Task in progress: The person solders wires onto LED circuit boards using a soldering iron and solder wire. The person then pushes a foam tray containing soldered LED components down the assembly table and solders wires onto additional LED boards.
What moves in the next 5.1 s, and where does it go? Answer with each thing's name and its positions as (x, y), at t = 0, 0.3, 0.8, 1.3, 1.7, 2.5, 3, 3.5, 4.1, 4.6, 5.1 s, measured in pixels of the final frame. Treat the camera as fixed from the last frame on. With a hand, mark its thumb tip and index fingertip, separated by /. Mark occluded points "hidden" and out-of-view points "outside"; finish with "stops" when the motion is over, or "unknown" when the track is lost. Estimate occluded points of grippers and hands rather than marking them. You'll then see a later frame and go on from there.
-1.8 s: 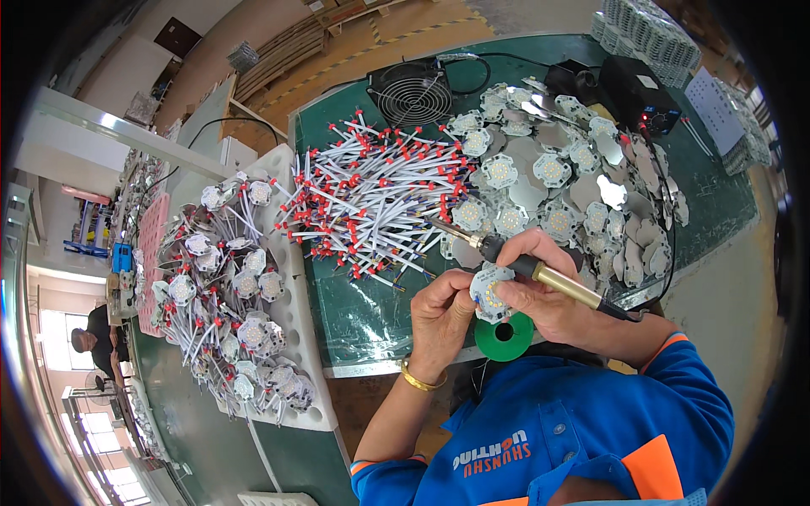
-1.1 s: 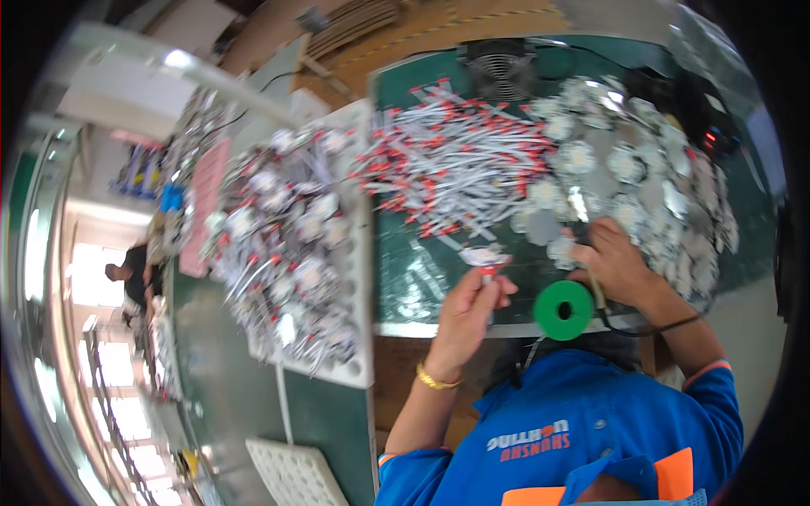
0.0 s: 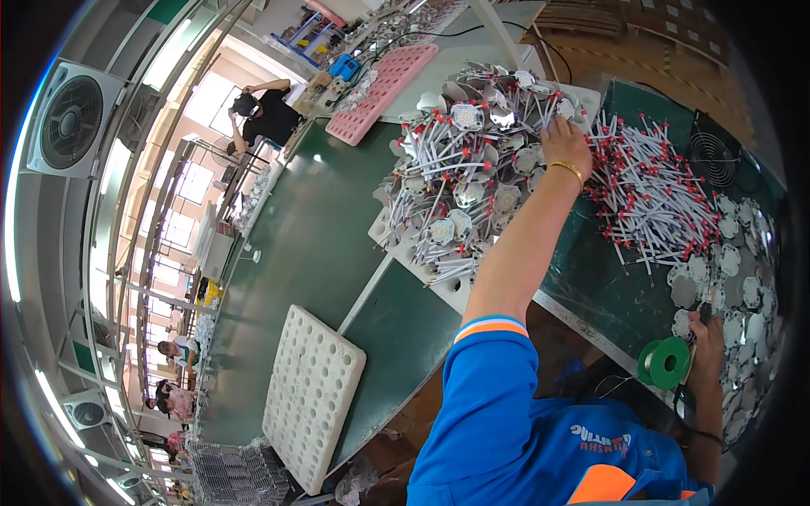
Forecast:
LED board with attached wire: (561, 110) (566, 109) (567, 113) (567, 113) (567, 113) (561, 122) (529, 157) (450, 183) hidden hidden hidden
foam tray piled with wired LED boards: (475, 183) (475, 183) (475, 183) (480, 189) (477, 184) (465, 189) (438, 226) (392, 255) (355, 267) (332, 247) (332, 245)
left hand: (578, 141)/(569, 116) (584, 151)/(574, 122) (439, 266)/(430, 257) (408, 253)/(412, 258) (402, 245)/(412, 248) (387, 255)/(396, 250) (364, 301)/(371, 293) (347, 341)/(349, 335) (340, 342)/(346, 342) (331, 300)/(336, 302) (335, 298)/(347, 298)

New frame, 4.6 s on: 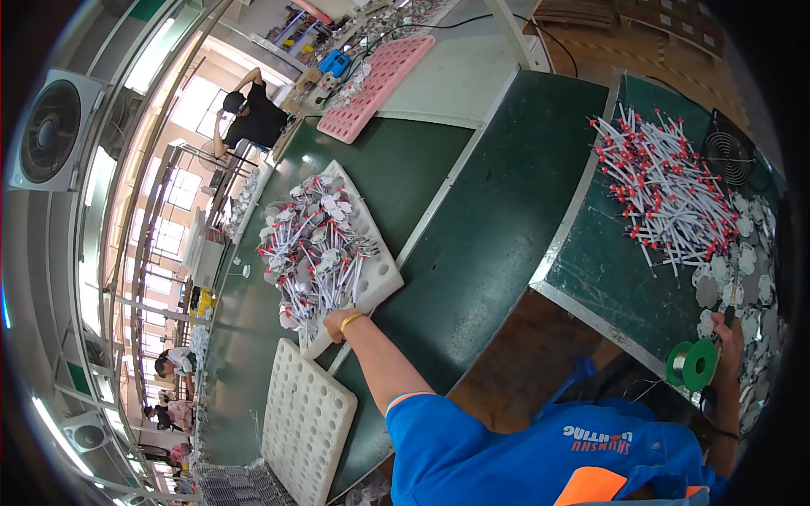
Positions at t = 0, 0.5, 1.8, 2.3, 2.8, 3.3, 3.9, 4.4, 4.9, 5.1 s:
soldering iron: (728, 319) (733, 316) hidden (731, 341) (734, 331) (737, 321) (719, 321) (713, 328) stops
foam tray piled with wired LED boards: (327, 256) (327, 254) (297, 211) (307, 212) stops
empty white foam tray: (308, 424) (308, 424) (308, 424) (308, 424) (308, 424) (355, 385) (419, 312) (507, 158) (554, 127) (564, 149)
left hand: (328, 312)/(333, 313) (333, 310)/(346, 309) (315, 226)/(320, 230) (342, 221)/(340, 229) (352, 331)/(309, 323) (420, 376)/(373, 348) (468, 330)/(430, 295) (539, 144)/(497, 123) (573, 120)/(560, 109) (579, 117)/(576, 122)

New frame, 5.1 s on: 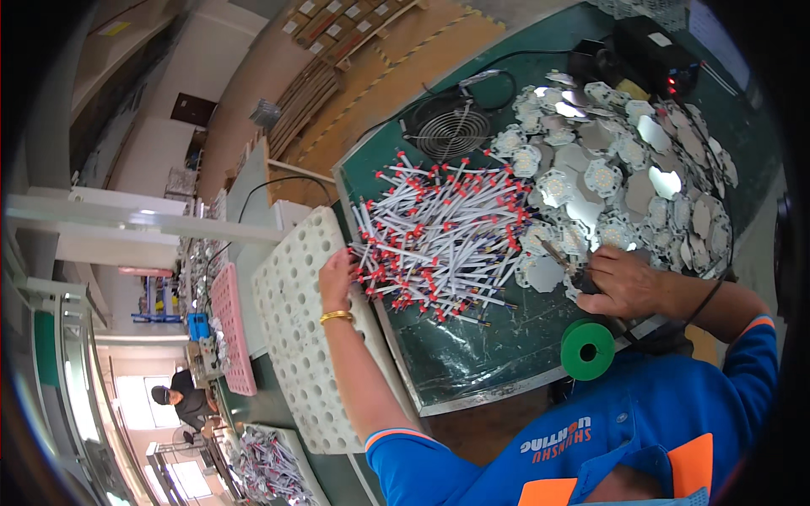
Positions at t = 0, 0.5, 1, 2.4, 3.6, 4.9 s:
soldering iron: (586, 282) (586, 281) (597, 280) (614, 248) (629, 258) (623, 271)
white wire with red plug: hidden hidden hidden (498, 259) (494, 332) (496, 361)
left hand: (344, 248)/(349, 248) (360, 245)/(343, 232) (547, 324)/(547, 311) (506, 267)/(501, 266) (508, 331)/(499, 320) (519, 350)/(501, 336)
right hand: (592, 297)/(580, 296) (593, 297)/(582, 295) (606, 300)/(595, 298) (599, 278)/(607, 270) (609, 290)/(614, 281) (615, 299)/(615, 297)

